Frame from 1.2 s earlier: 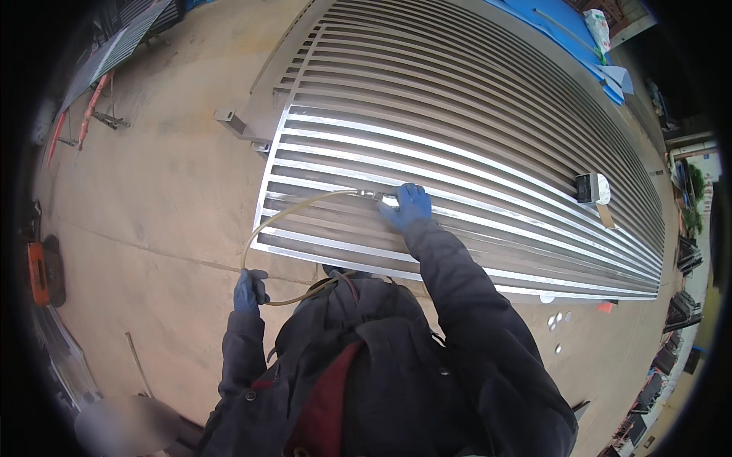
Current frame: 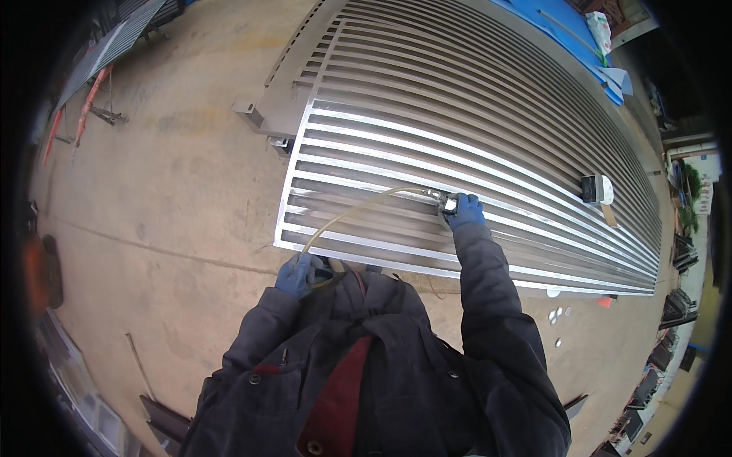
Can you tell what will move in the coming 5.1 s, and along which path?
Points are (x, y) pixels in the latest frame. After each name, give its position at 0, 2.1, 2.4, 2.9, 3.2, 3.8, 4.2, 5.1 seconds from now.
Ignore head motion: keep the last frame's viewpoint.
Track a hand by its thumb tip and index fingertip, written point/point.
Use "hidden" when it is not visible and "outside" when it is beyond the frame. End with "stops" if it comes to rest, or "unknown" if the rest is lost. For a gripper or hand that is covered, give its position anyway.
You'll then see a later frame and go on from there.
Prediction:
pneumatic disc sander: (451, 206) (372, 187) (383, 188) (371, 185) (393, 190) (382, 189) (411, 200) (424, 201)
yellowish air hose: (337, 218) (257, 211) (264, 215) (252, 209) (280, 203) (274, 188) (302, 198) (304, 200)
left hand: (305, 252)/(318, 264) (234, 257)/(257, 262) (237, 256)/(258, 262) (227, 251)/(249, 256) (254, 247)/(275, 256) (246, 241)/(268, 250) (263, 244)/(278, 253) (269, 235)/(280, 246)
right hand: (449, 214)/(456, 197) (377, 196)/(382, 179) (383, 197)/(390, 179) (372, 194)/(379, 176) (391, 199)/(400, 181) (380, 197)/(392, 183) (407, 205)/(421, 192) (423, 210)/(434, 195)

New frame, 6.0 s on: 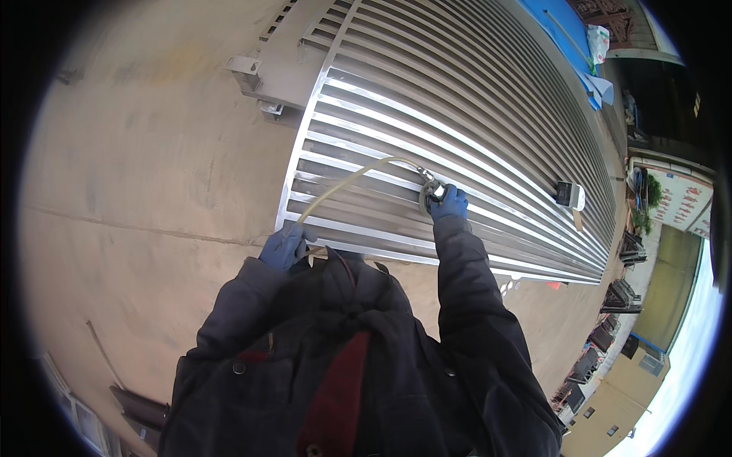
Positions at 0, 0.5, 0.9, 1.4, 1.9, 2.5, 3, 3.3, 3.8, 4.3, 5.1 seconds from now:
pneumatic disc sander: (435, 192) (456, 206) (484, 221) (446, 196) (458, 203) (423, 210) (377, 203) (370, 203) (347, 201) (319, 207) (255, 221)
yellowish air hose: (343, 184) (383, 197) (427, 223) (370, 176) (366, 209) (342, 227) (297, 204) (272, 214) (233, 186) (261, 169) (219, 113)
left hand: (297, 226)/(309, 241) (337, 231)/(340, 246) (383, 244)/(379, 256) (323, 228)/(334, 239) (334, 255)/(338, 259) (325, 265)/(320, 268) (281, 261)/(287, 264) (245, 250)/(244, 251) (205, 216)/(195, 204) (308, 202)/(315, 207) (262, 211)/(239, 199)
right hand: (433, 199)/(446, 188) (453, 210)/(466, 200) (479, 223)/(491, 215) (445, 206)/(456, 191) (454, 210)/(463, 197) (421, 219)/(432, 200) (378, 214)/(395, 196) (366, 214)/(381, 193) (340, 212)/(363, 191) (316, 225)/(340, 200) (374, 252)/(377, 233)

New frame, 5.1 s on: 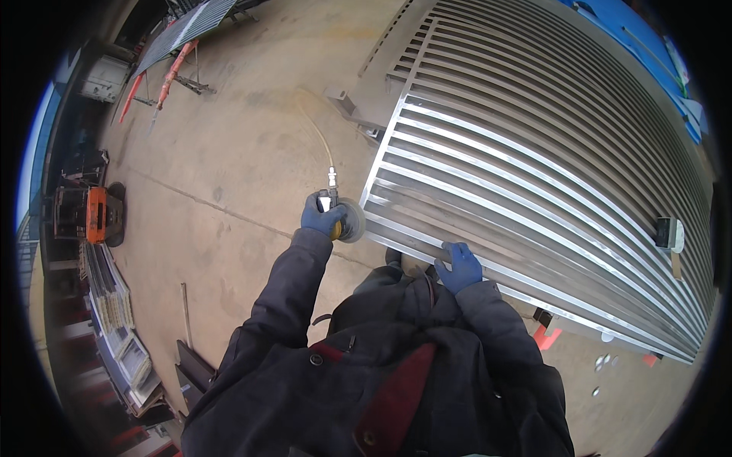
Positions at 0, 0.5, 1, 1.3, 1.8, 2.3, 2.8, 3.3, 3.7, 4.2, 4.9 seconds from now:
pneumatic disc sander: (336, 214) (384, 198) (401, 195) (407, 202) (405, 203) (396, 195) (394, 201) (389, 195) (389, 199) (389, 194) (397, 186)
yellowish air hose: (315, 126) (350, 122) (357, 133) (359, 147) (327, 190) (322, 218) (322, 220) (322, 221) (322, 221) (325, 220) (319, 208)
left hand: (342, 205)/(328, 194) (389, 191)/(369, 183) (409, 190)/(404, 194) (343, 154)/(344, 132) (315, 196)/(310, 193) (301, 247)/(302, 246) (299, 249)/(299, 244) (301, 253)/(302, 245) (301, 253)/(302, 243) (302, 254)/(303, 244) (303, 236)/(304, 226)
right hand: (437, 262)/(444, 245) (430, 255)/(442, 234) (394, 215)/(416, 194) (402, 208)/(420, 196) (405, 211)/(411, 193) (401, 205)/(399, 183) (398, 208)/(397, 187) (396, 202)/(392, 184) (397, 203)/(392, 186) (397, 201)/(390, 183) (402, 194)/(399, 173)

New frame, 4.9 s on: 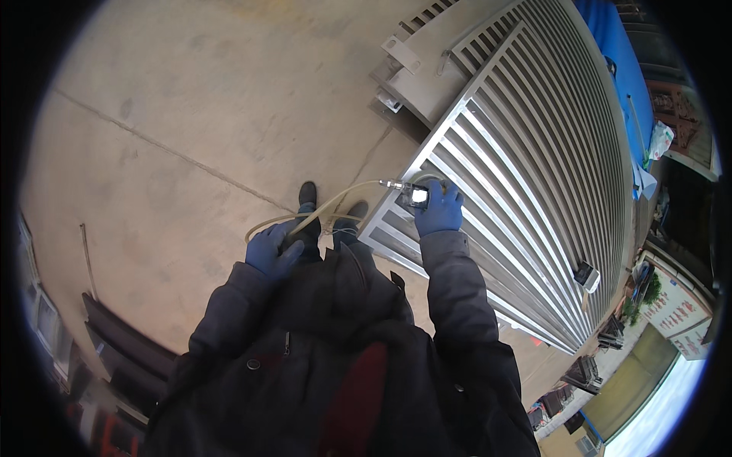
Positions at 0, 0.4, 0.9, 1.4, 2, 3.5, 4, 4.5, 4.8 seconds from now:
pneumatic disc sander: (419, 195) (417, 199) (410, 211) (405, 206) (415, 203) (403, 192) (385, 206) (384, 207) (401, 199)
yellowish air hose: (324, 206) (318, 187) (311, 197) (302, 195) (323, 186) (400, 111) (379, 132) (396, 134) (384, 126)
left hand: (301, 246)/(297, 225) (288, 209)/(285, 191) (285, 212)/(282, 194) (282, 209)/(279, 190) (295, 207)/(293, 187) (411, 187)/(396, 184) (397, 201)/(378, 187) (400, 190)/(389, 183) (417, 184)/(399, 181)
right hand: (421, 206)/(428, 185) (415, 210)/(427, 190) (409, 222)/(418, 204) (406, 218)/(416, 201) (412, 212)/(426, 196) (387, 223)/(422, 202) (426, 275)/(442, 258) (434, 284)/(442, 274) (436, 290)/(448, 280)

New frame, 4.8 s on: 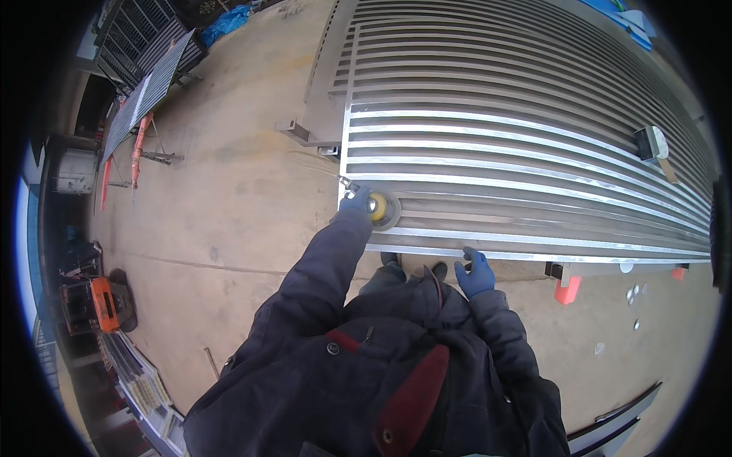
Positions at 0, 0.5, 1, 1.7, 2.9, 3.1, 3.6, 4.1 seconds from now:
pneumatic disc sander: (373, 206) (382, 204) (377, 204) (373, 203) (382, 203) (368, 201) (353, 201) (380, 208)
yellowish air hose: (315, 167) (321, 164) (324, 150) (330, 153) (338, 144) (323, 149) (314, 147) (333, 148)
left hand: (370, 186)/(366, 195) (384, 193)/(358, 183) (390, 199)/(355, 179) (377, 196)/(349, 171) (394, 202)/(372, 173) (381, 195)/(355, 171) (365, 195)/(342, 171) (394, 204)/(370, 175)
right hand: (455, 266)/(465, 250) (413, 248)/(421, 227) (457, 266)/(463, 253) (475, 276)/(480, 268) (489, 292)/(493, 286) stops

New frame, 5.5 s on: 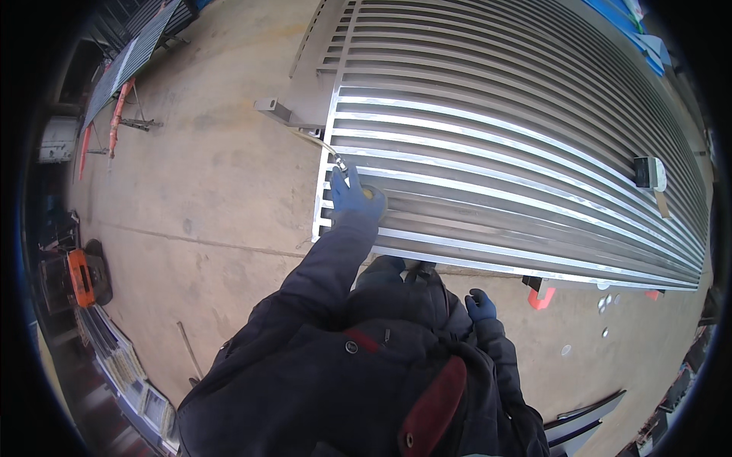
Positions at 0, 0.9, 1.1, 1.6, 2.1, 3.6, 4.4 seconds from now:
pneumatic disc sander: (363, 197) (422, 200) (373, 192) (390, 202) (413, 208) (396, 203) (444, 213)
yellowish air hose: (317, 141) (352, 151) (314, 162) (335, 161) (348, 153) (342, 163) (371, 156)
left hand: (380, 192)/(354, 165) (432, 190)/(392, 174) (384, 179)/(343, 171) (404, 192)/(366, 175) (421, 199)/(386, 178) (409, 195)/(376, 176) (451, 204)/(422, 183)
right hand: (466, 297)/(472, 291) (523, 290)/(525, 282) (529, 292)/(531, 285) (523, 285)/(525, 277) (520, 283)/(522, 278) (528, 291)/(527, 290) (526, 287)/(526, 285)

